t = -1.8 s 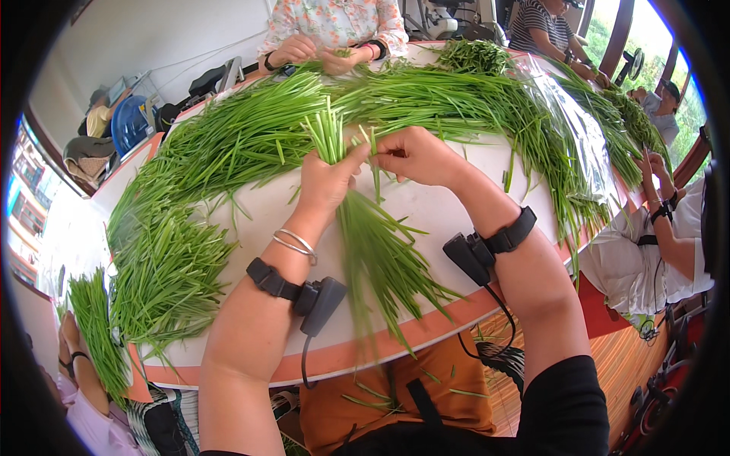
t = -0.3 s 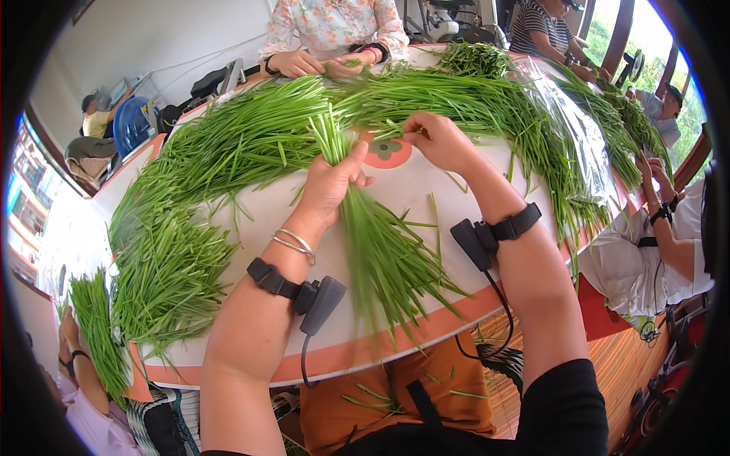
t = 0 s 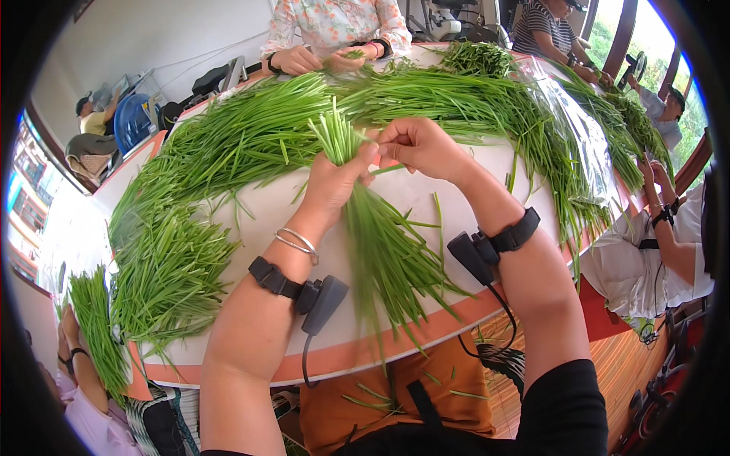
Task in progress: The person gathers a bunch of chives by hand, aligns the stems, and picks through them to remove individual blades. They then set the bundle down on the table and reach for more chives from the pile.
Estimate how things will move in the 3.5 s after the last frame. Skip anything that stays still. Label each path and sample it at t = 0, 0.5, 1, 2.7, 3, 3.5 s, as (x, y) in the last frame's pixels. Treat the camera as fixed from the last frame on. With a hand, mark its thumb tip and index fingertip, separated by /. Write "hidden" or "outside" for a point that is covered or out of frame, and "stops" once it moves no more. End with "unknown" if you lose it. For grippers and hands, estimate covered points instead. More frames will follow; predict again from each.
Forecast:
left hand: (373, 142)/(375, 140) (353, 130)/(360, 147) (349, 135)/(361, 143) (362, 140)/(371, 143) (370, 145)/(369, 151) (368, 139)/(367, 140)
right hand: (384, 144)/(382, 144) (420, 141)/(418, 137) (405, 164)/(411, 154) (410, 130)/(409, 125) (387, 144)/(383, 143) (396, 122)/(399, 131)

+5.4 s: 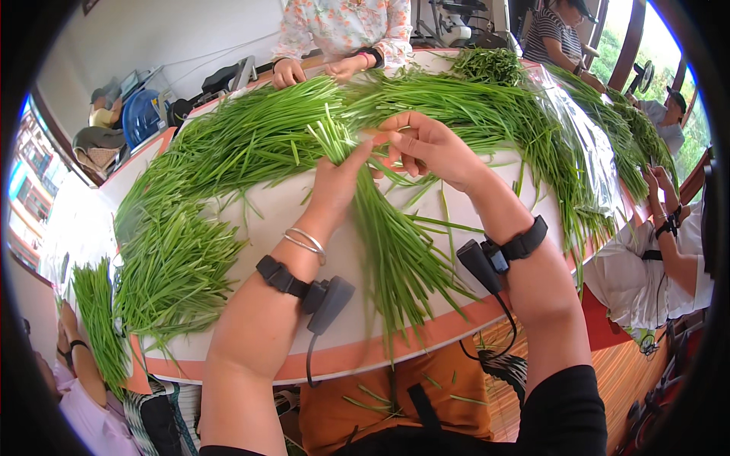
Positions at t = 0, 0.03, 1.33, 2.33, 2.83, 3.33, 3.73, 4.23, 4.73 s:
left hand: (370, 140)/(375, 140) (369, 140)/(374, 140) (351, 128)/(367, 142) (378, 143)/(379, 152) (372, 145)/(372, 150) (382, 150)/(379, 150) (375, 143)/(370, 144) (378, 145)/(381, 142) (360, 130)/(370, 140)
right hand: (396, 139)/(384, 137) (396, 139)/(383, 136) (418, 152)/(411, 147) (402, 153)/(405, 154) (419, 156)/(423, 149) (389, 151)/(389, 146) (390, 158)/(382, 150) (394, 131)/(380, 143) (405, 156)/(397, 150)

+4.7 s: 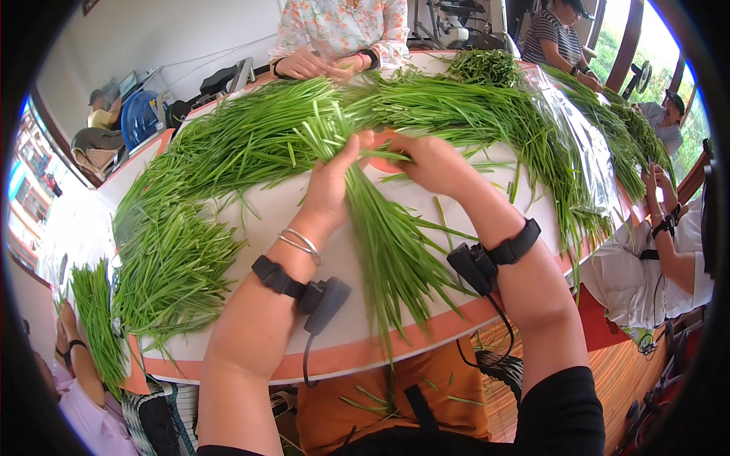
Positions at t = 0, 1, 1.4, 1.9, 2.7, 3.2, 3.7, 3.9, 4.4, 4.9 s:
thick bunch of green chives: (374, 217) (371, 230) (372, 226) (371, 226) (373, 221) (370, 226) stops
left hand: (359, 132)/(369, 142) (376, 147)/(378, 155) (375, 145)/(372, 147) (367, 140)/(366, 143) (350, 132)/(363, 149) (361, 133)/(362, 160) (383, 154)/(373, 161) (386, 154)/(376, 160) stops
right hand: (403, 158)/(395, 152) (407, 144)/(409, 139) (390, 150)/(386, 145) (444, 129)/(431, 114) (419, 142)/(421, 135) (411, 157)/(417, 154) (449, 132)/(416, 133) (438, 132)/(440, 127) (439, 145)/(441, 133) (422, 142)/(425, 134)

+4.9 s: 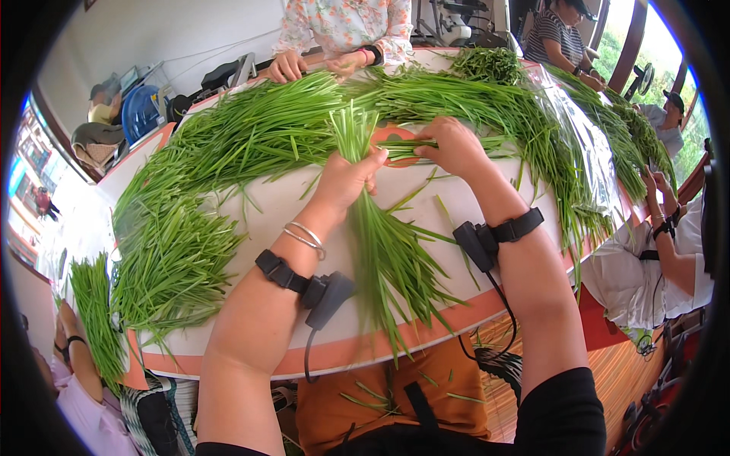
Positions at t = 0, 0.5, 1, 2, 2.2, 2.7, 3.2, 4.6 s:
thick bunch of green chives: (375, 225) (371, 219) (371, 219) (373, 218) (374, 219) (374, 216) (368, 219) (359, 201)
left hand: (385, 149)/(380, 155) (377, 142)/(375, 144) (357, 135)/(365, 148) (381, 145)/(375, 146) (381, 146)/(377, 143) (362, 126)/(373, 133) (366, 130)/(362, 151) (347, 116)/(355, 125)
right hand: (423, 137)/(426, 130) (393, 141)/(393, 144) (421, 144)/(420, 137) (389, 151)/(388, 147) (394, 148)/(394, 146) (399, 157)/(393, 147) (429, 165)/(417, 153) (443, 157)/(447, 152)

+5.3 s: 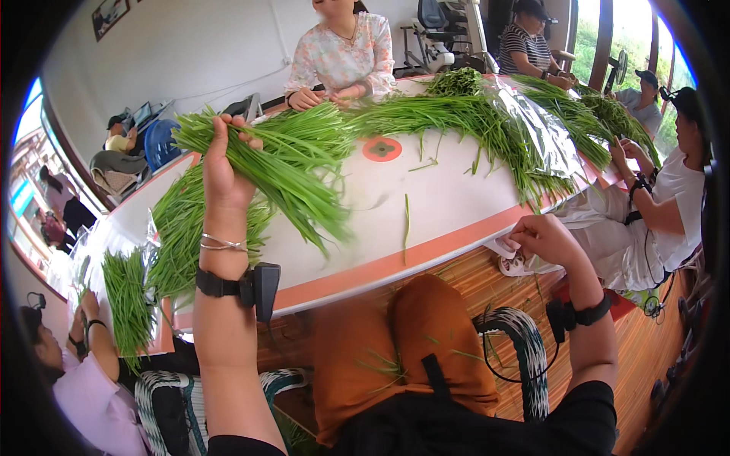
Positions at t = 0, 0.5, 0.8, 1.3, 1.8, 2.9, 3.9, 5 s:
thick bunch of green chives: (271, 173) (256, 190) (243, 228) (223, 171) (222, 225) stops
loose heap of unsorted chives: (439, 115) (439, 115) (439, 115) (439, 115) (439, 115) (439, 115) (424, 121) (415, 127)
left hand: (218, 115)/(231, 115) (189, 123)/(201, 123) (153, 144)/(162, 149) (247, 91)/(246, 97) (325, 166)/(315, 118) (401, 131)/(399, 125) (399, 165)/(401, 170) (391, 160)/(393, 164)
right hand: (518, 240)/(517, 235) (422, 231)/(416, 221) (425, 257)/(427, 254) (444, 317)/(445, 300) (443, 321)/(439, 309) (443, 292)/(442, 287) (400, 118)/(411, 110) (411, 144)/(407, 122)

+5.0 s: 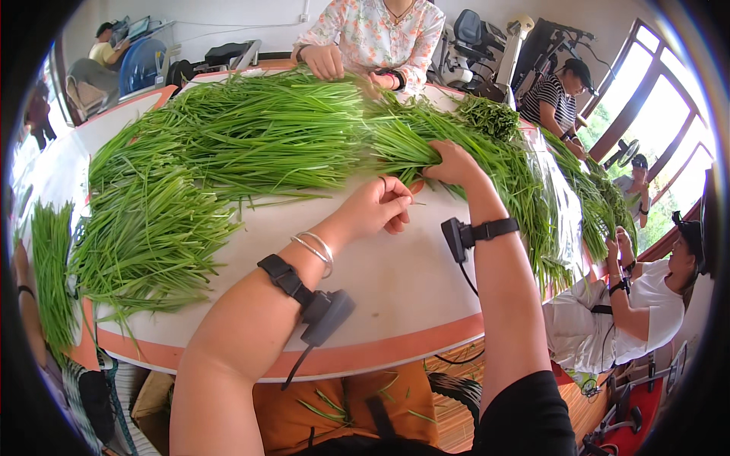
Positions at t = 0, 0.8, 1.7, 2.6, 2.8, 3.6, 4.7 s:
thin bunch of green chives: hidden (367, 195) (371, 187) (361, 206) (360, 212) (359, 218) (364, 228)
loose heap of unsorted chives: (445, 160) (443, 183) stops
left hand: (409, 196)/(408, 200) (363, 145)/(378, 166) (386, 156)/(386, 156) (360, 146)/(369, 159) (356, 142)/(362, 155) (352, 137)/(369, 151) (388, 151)/(393, 158)
right hand: (425, 171)/(428, 142) (412, 184)/(417, 177) (405, 173)/(406, 173) (406, 235)/(410, 231) (419, 231)/(413, 220) (430, 171)/(424, 155) (411, 177)/(409, 176)

